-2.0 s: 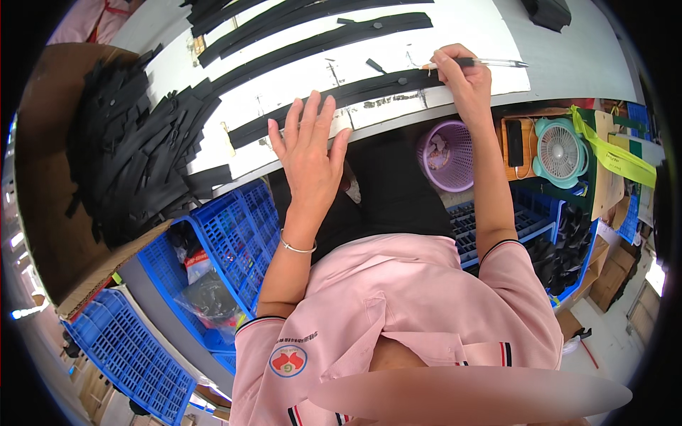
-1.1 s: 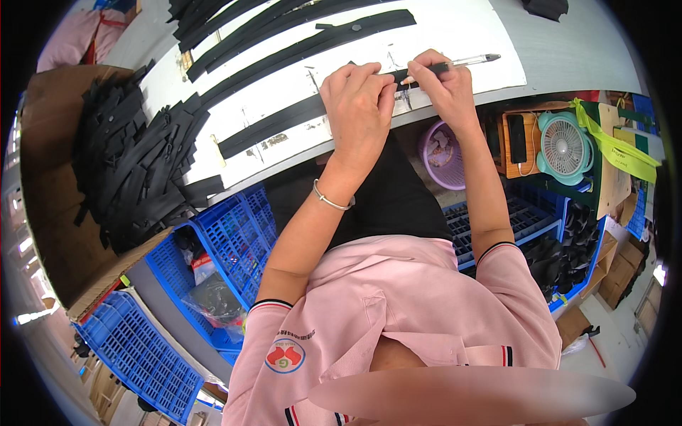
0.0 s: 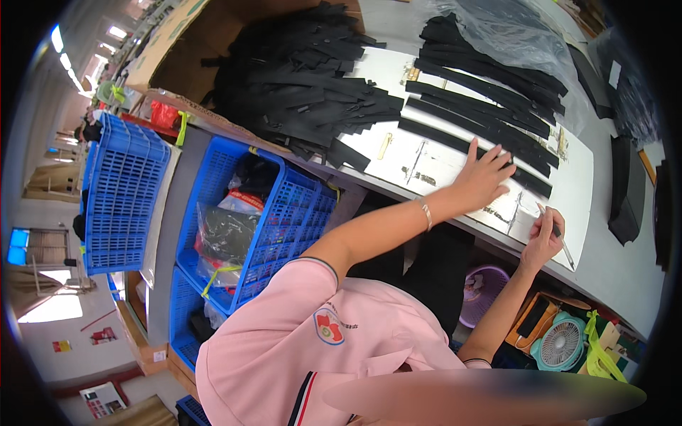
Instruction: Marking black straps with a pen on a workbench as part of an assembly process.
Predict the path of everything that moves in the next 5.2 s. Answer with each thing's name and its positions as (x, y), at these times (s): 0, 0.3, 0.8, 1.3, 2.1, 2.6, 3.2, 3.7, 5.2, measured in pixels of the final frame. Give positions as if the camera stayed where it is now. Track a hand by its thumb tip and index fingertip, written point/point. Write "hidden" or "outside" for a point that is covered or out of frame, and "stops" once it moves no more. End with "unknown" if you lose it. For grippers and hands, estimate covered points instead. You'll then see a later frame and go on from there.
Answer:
pen with black grip: (558, 235) (559, 234) (559, 234) (559, 237) (496, 251) (528, 263) (517, 216) (464, 171) (509, 198)
black zipper strap: hidden hidden (314, 108) (326, 110) (425, 170) (469, 181) (467, 187) stops
left hand: (506, 194)/(511, 170) (453, 178)/(468, 158) (355, 126)/(341, 100) (355, 113)/(356, 109) (465, 216)/(478, 190) (425, 188)/(423, 150) (424, 195)/(421, 160) (427, 199)/(417, 156) (421, 197)/(412, 158)
right hand: (549, 213)/(547, 209) (550, 213)/(549, 208) (549, 212)/(546, 207) (549, 213)/(547, 210) (499, 225)/(511, 207) (531, 242)/(539, 229) (493, 189)/(492, 179) (436, 158)/(437, 157) (487, 180)/(487, 184)

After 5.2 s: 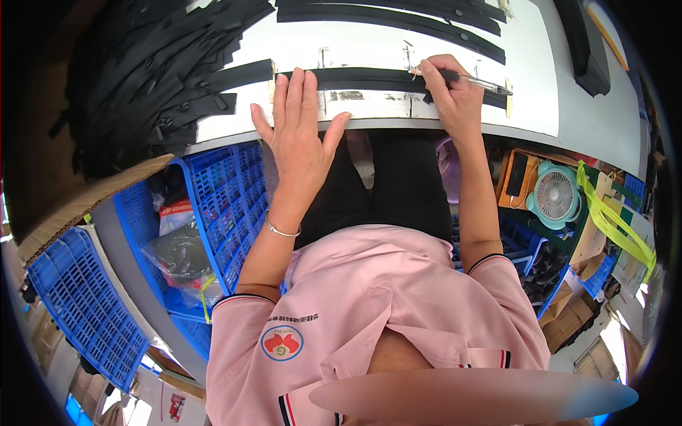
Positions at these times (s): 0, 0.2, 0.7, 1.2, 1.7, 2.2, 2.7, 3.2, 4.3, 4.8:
pen with black grip: (460, 78) (459, 79) (466, 84) (483, 91) (519, 96) (516, 98) (520, 97) (500, 135) (460, 145) (475, 147)
left hand: (346, 117)/(310, 78) (362, 116)/(332, 71) (395, 89)/(395, 80) (392, 90)/(392, 82) (428, 89)/(429, 82) (458, 92)/(460, 87) (459, 92)/(461, 83) (459, 137)/(463, 120) (433, 153)/(432, 138) (434, 158)/(439, 137)
right hand: (423, 65)/(423, 69) (421, 65)/(423, 68) (424, 71)/(423, 76) (440, 81)/(436, 86) (492, 78)/(483, 82) (487, 81)/(481, 85) (492, 84)/(484, 89) (494, 141)/(497, 125) (466, 145)/(461, 134) (444, 141)/(436, 123)

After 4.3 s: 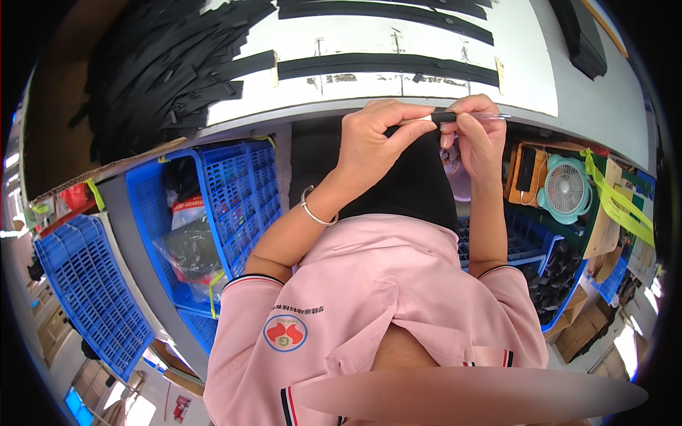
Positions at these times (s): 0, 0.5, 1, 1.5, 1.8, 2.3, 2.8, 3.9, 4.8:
pen with black grip: (452, 117) (467, 120) (459, 92) (450, 110) (463, 118) (503, 119) (487, 76) (377, 53) (446, 59)
black zipper strap: (390, 63) (390, 63) (389, 36) (394, 8) stops
black zipper strap: (196, 81) (196, 81) (193, 82) (282, 73) (350, 62) (392, 61) stops
left hand: (426, 126)/(424, 113) (427, 132)/(431, 111) (254, 79)/(249, 66) (362, 59)/(360, 53) (404, 64)/(411, 44) (340, 95)/(323, 60) (344, 104)/(319, 66) stops
right hand: (458, 117)/(453, 108) (438, 117)/(430, 102) (444, 68)/(437, 46) (431, 83)/(433, 59) (448, 95)/(454, 70) (494, 96)/(497, 79) (446, 57)/(438, 48) (338, 65)/(343, 64) (410, 54)/(414, 57)

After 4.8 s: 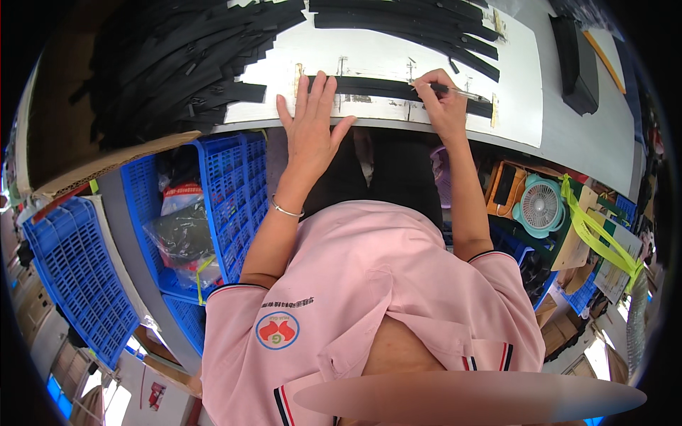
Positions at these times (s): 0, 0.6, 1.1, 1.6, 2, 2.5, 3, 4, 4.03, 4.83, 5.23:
pen with black grip: (450, 91) (450, 91) (448, 93) (473, 103) (499, 105) (493, 108) (491, 104) (505, 112) (504, 111) (497, 111) (447, 139)
black zipper strap: hidden hidden hidden hidden hidden hidden hidden (215, 40) (215, 40) (299, 59) (359, 83)
left hand: (352, 119)/(332, 81) (404, 124)/(401, 92) unknown
right hand: (419, 81)/(422, 85) (417, 82)/(421, 85) (416, 91)/(419, 93) (441, 97)/(441, 100) (473, 95)/(472, 99) (470, 96)/(470, 99) (467, 103)/(467, 106) (485, 89)/(482, 83) (485, 88)/(481, 81) (482, 87)/(478, 76) (441, 117)/(450, 99)

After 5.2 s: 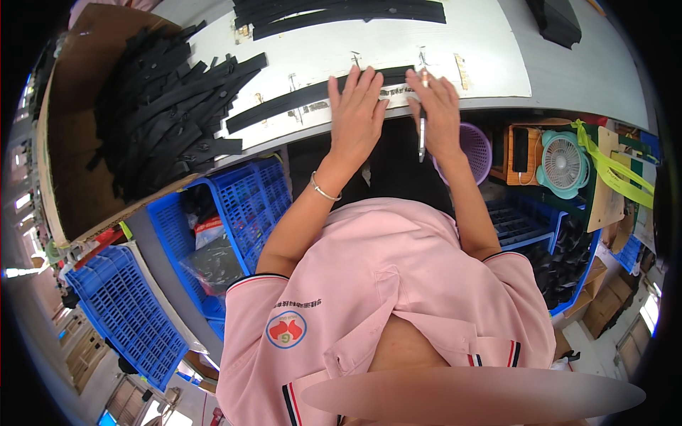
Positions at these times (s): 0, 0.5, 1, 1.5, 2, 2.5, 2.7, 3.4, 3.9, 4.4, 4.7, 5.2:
pen with black grip: (423, 117) (466, 119) (389, 71) (339, 72) (338, 76) (369, 72) (414, 63) (407, 68) (400, 71) (474, 65) (466, 64) (467, 69)
black zipper strap: (320, 92) (363, 83) stops
left hand: (383, 102)/(381, 78) (315, 122)/(296, 99) (313, 121)/(294, 99) (317, 121)/(295, 100) (316, 120)/(296, 100) (315, 123)/(295, 102) (314, 123)/(295, 101) (364, 112)/(356, 88) (363, 111)/(355, 88) (363, 110)/(356, 88) (415, 87)/(411, 73) (420, 83)/(417, 75)
right hand: (411, 97)/(409, 76) (461, 93)/(459, 75) (351, 71)/(345, 65) (305, 82)/(311, 83) (309, 91)/(311, 92) (335, 81)/(334, 85) (378, 62)/(374, 66) (373, 70)/(373, 72) (372, 79)/(374, 85) (444, 57)/(436, 63) (436, 58)/(430, 62) (434, 65)/(431, 70)

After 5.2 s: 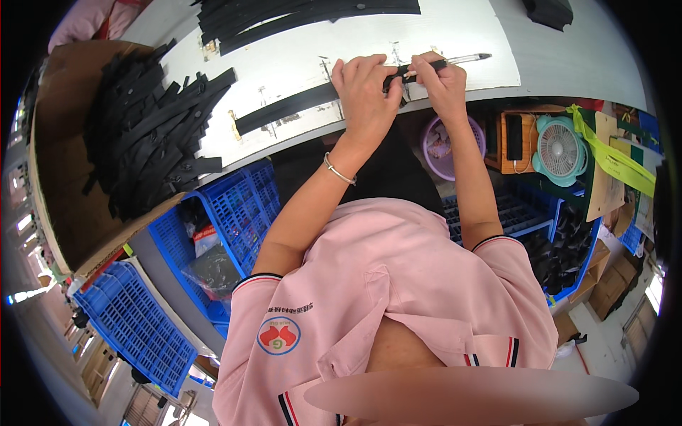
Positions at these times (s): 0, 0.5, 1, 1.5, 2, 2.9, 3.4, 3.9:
pen with black grip: (448, 62) (452, 62) (416, 67) (425, 68) (426, 103) (451, 99) (331, 69) (312, 76)
black zipper strap: (335, 92) (335, 92) (325, 73) (319, 28) stops
black zipper strap: (179, 117) (179, 117) (176, 117) (205, 107) (321, 85) (332, 82) stops
left hand: (397, 81)/(394, 73) (394, 81)/(389, 67) (203, 99)/(198, 85) (252, 72)/(253, 67) (318, 84)/(316, 72) (293, 129)/(268, 109) (296, 130)/(272, 108) (299, 131)/(273, 110)
right hand: (411, 60)/(409, 66) (419, 61)/(415, 70) (382, 60)/(398, 42) (401, 43)/(409, 35) (412, 83)/(419, 67) (436, 78)/(436, 61) (292, 83)/(292, 79) (279, 92)/(285, 90)

